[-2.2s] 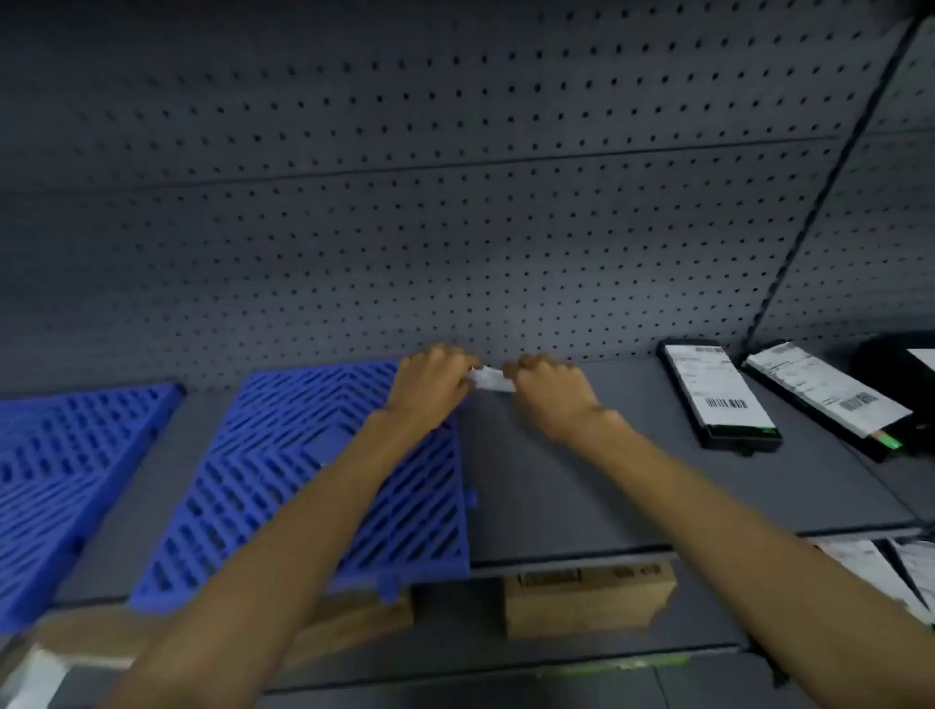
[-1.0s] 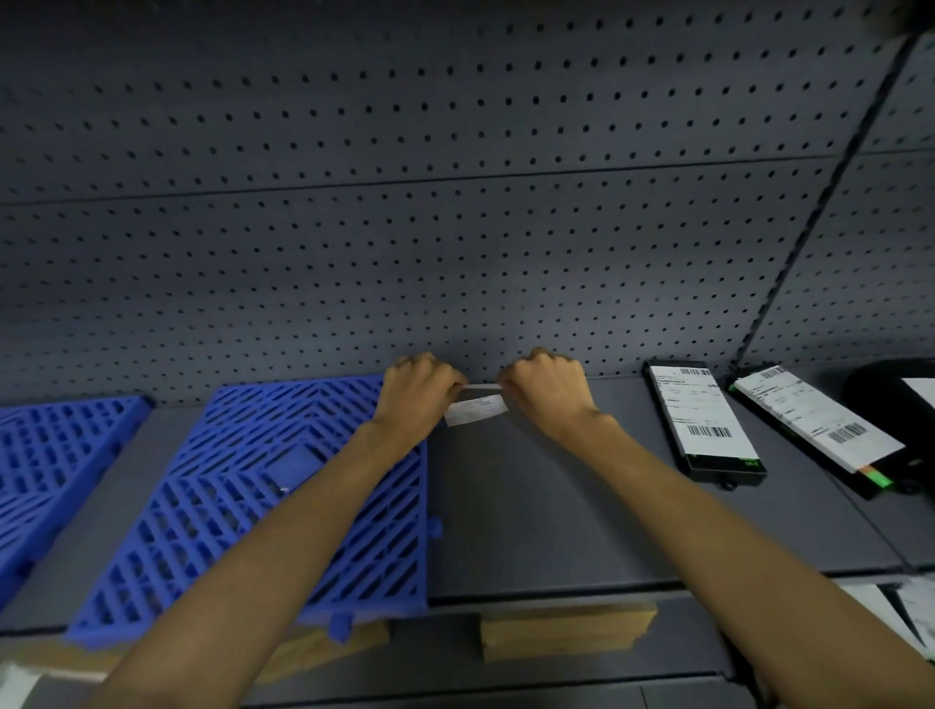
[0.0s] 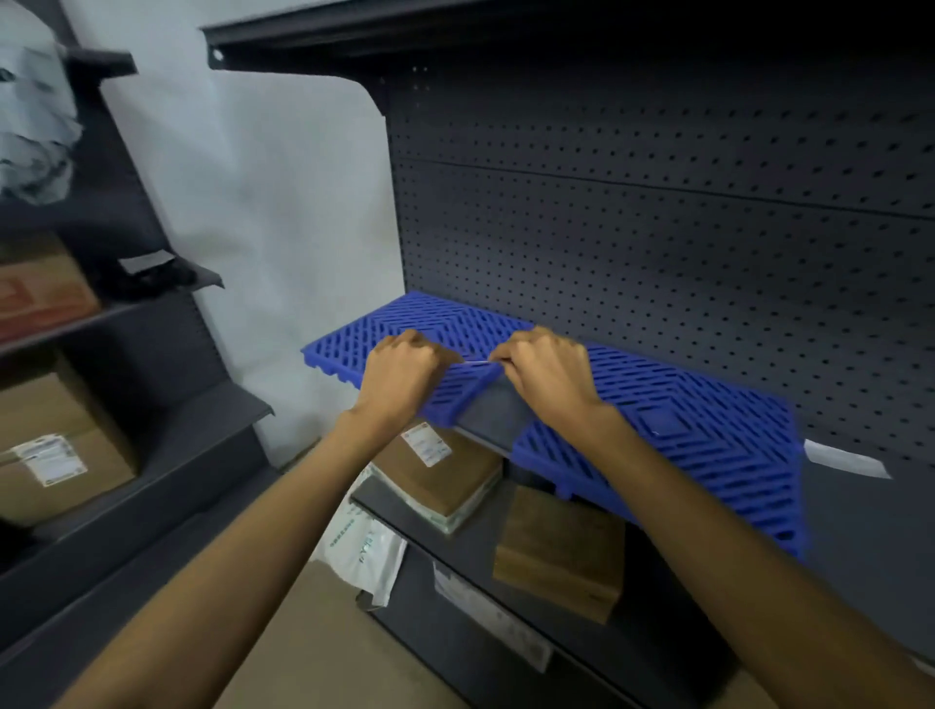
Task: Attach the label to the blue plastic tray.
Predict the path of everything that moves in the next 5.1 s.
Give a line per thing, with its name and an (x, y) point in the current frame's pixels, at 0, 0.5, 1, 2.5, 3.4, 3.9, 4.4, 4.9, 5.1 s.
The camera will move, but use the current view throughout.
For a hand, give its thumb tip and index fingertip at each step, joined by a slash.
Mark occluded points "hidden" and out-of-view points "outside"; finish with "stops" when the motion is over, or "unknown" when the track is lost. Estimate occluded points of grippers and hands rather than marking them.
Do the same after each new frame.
white paper label: (476, 361) (367, 357) (369, 372) hidden hidden (372, 373) stops
white paper label: (846, 460) (846, 460) (846, 460) (846, 460) (868, 459) (720, 458) (623, 482) stops
left hand: (436, 355)/(439, 357) (331, 361)/(345, 354) (346, 386)/(353, 371) (837, 451)/(837, 437) (846, 440)/(854, 439) (687, 449)/(707, 441) (590, 499)/(611, 479) (652, 536)/(677, 491) (772, 602)/(803, 553)
right hand: (507, 354)/(491, 344) (381, 346)/(377, 344) (378, 378)/(384, 376) outside/(920, 468) outside/(921, 464) (780, 471)/(752, 456) (678, 519)/(658, 510) (742, 578)/(733, 540) outside/(928, 658)

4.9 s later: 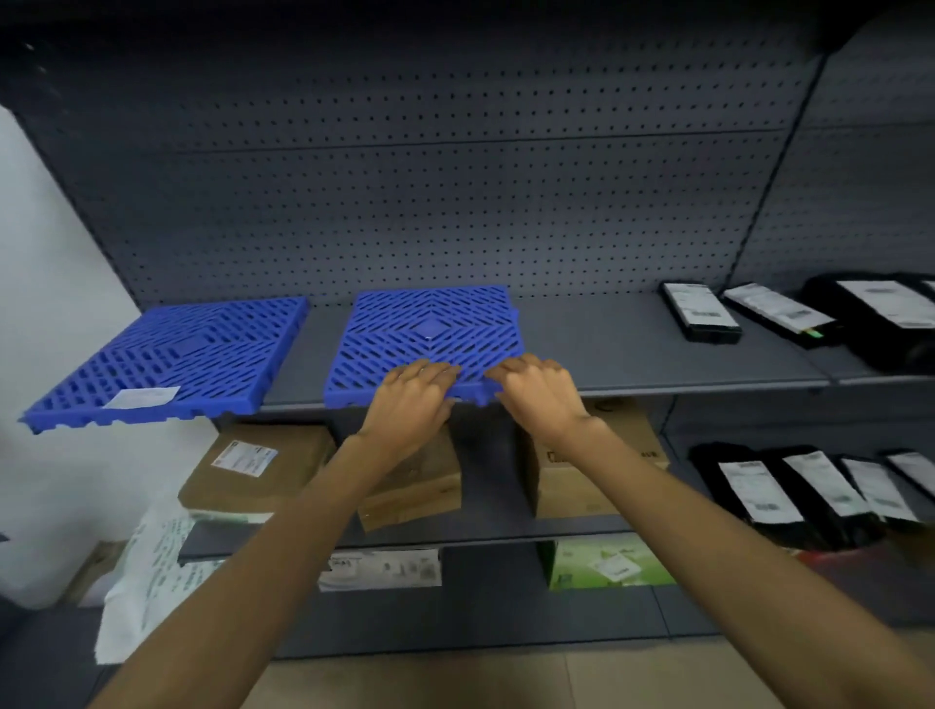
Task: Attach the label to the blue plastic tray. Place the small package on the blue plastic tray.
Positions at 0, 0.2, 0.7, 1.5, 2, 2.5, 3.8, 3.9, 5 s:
small flat black package: (700, 310) (700, 310) (700, 310) (700, 310) (691, 291) (561, 290) (116, 310) (117, 314) (88, 345)
small flat black package: (780, 313) (780, 313) (780, 313) (780, 313) (748, 285) (617, 284) (198, 310) (200, 310) (181, 327)
left hand: (449, 396)/(454, 361) (523, 394)/(528, 360) (735, 373)/(724, 340) (749, 327)/(707, 298) (718, 317)/(682, 291) (583, 330)/(534, 296) (150, 345)/(90, 322) (150, 348)/(97, 328) (419, 355)/(427, 325)
right hand: (505, 391)/(494, 373) (605, 400)/(592, 380) (842, 388)/(834, 365) (775, 326)/(783, 302) (749, 307)/(748, 278) (625, 312)/(620, 272) (207, 336)/(227, 297) (210, 336)/(234, 299) (487, 383)/(517, 360)

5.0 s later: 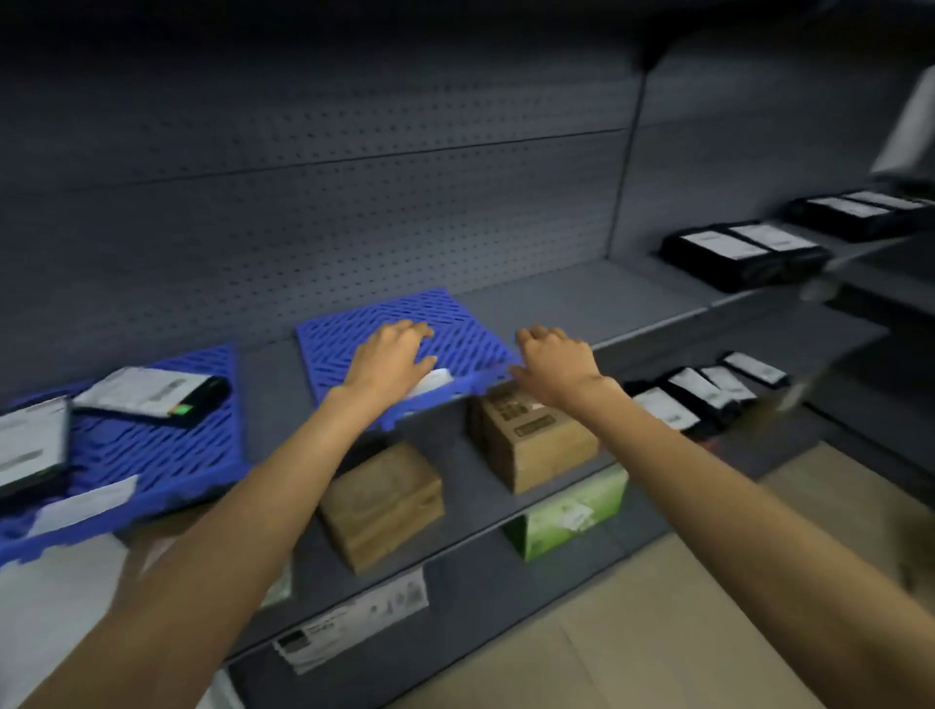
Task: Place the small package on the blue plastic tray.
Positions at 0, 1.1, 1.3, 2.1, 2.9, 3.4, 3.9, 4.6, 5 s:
small flat black package: (729, 384) (729, 384) (729, 384) (729, 384) (735, 380) (792, 381) (858, 417) (888, 516) (563, 494)
small flat black package: (755, 368) (755, 368) (755, 368) (755, 368) (758, 367) (817, 368) (843, 380) (792, 393) (549, 368)
left hand: (433, 357)/(427, 329) (875, 377)/(861, 360) (882, 353)/(866, 340) (796, 377)/(775, 368) (763, 398)/(725, 383) (821, 405)/(781, 387) (889, 447)/(860, 435) (879, 564)/(932, 593) (592, 546)/(542, 555)
right hand: (508, 365)/(522, 339) outside outside (838, 369)/(830, 359) (778, 389)/(778, 369) (849, 394)/(832, 370) (882, 408)/(835, 372) (818, 444)/(748, 369) (588, 425)/(537, 349)

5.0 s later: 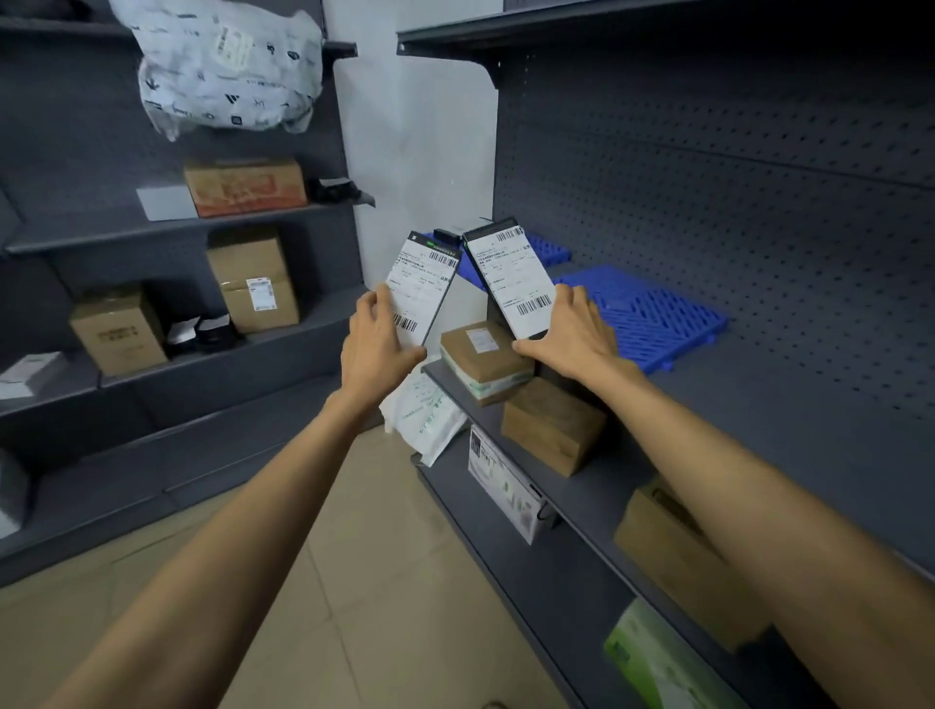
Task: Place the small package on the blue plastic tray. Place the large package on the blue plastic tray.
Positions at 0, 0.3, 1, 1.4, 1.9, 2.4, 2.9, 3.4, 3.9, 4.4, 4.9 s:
small flat black package: (418, 289) (434, 217) (461, 204) (472, 204) (465, 209) hidden hidden hidden hidden hidden hidden
small flat black package: (513, 279) (509, 205) (497, 206) (495, 210) (494, 211) hidden hidden hidden hidden hidden hidden
left hand: (423, 351)/(386, 284) (439, 263)/(412, 218) (469, 225)/(462, 214) (479, 223)/(479, 218) (526, 232)/(539, 223) (710, 348)/(740, 338) outside unknown
right hand: (513, 347)/(559, 296) (505, 255)/(543, 221) (486, 227)/(521, 229) (504, 229)/(517, 235) (565, 250)/(581, 246) (791, 421)/(828, 411) unknown

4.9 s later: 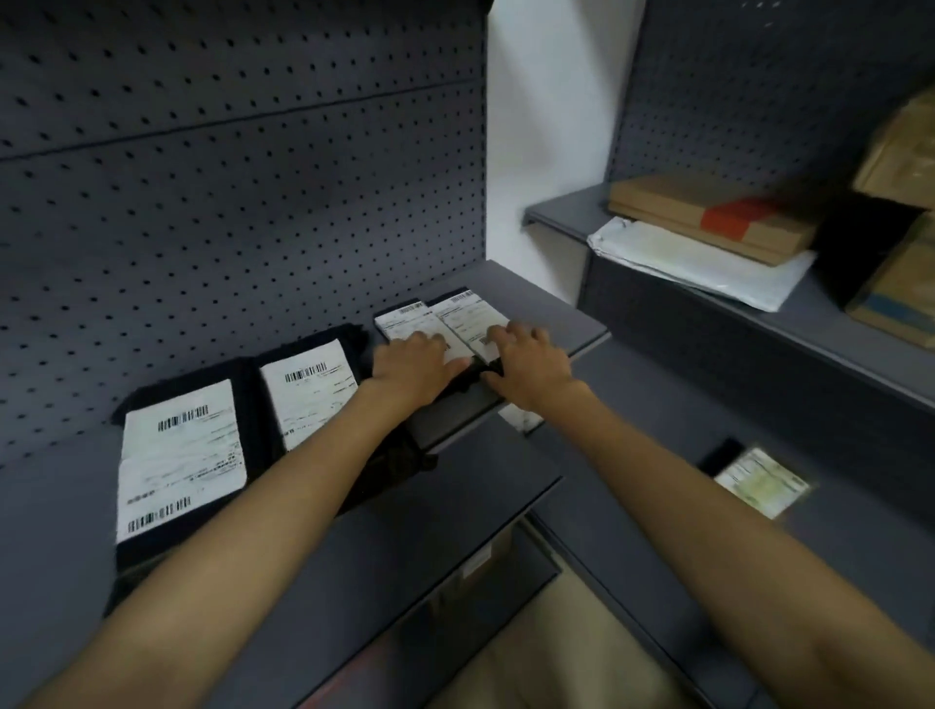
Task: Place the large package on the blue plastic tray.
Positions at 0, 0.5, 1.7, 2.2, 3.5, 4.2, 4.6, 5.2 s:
small flat black package: (421, 333) (431, 328) outside hidden hidden hidden hidden hidden
small flat black package: (475, 322) (497, 313) outside hidden hidden hidden hidden hidden
left hand: (468, 359)/(435, 341) (501, 350)/(469, 332) outside unknown
right hand: (482, 373)/(495, 332) (523, 348)/(527, 307) outside unknown

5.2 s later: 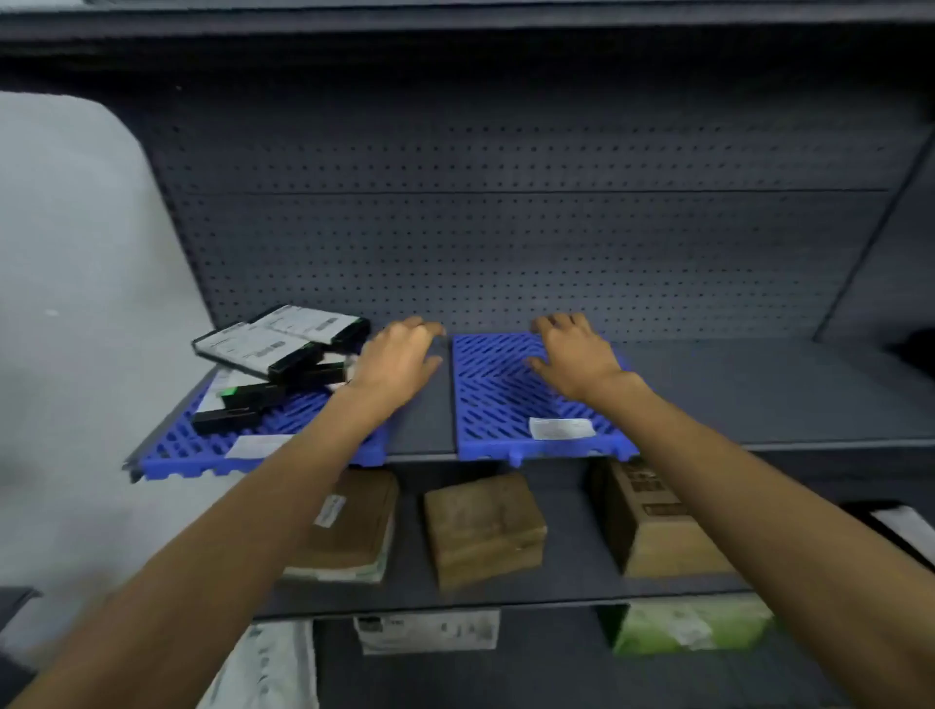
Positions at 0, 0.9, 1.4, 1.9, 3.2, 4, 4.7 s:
large black bagged package: outside outside outside (892, 378) (837, 360) (585, 411) (445, 349)
large black bagged package: outside outside outside outside outside (823, 347) (602, 312)
left hand: (437, 356)/(439, 327) outside outside outside outside (860, 488)/(764, 459) (558, 371)/(498, 344)
right hand: (529, 352)/(538, 321) outside outside outside outside (872, 423)/(838, 327) (611, 352)/(618, 303)

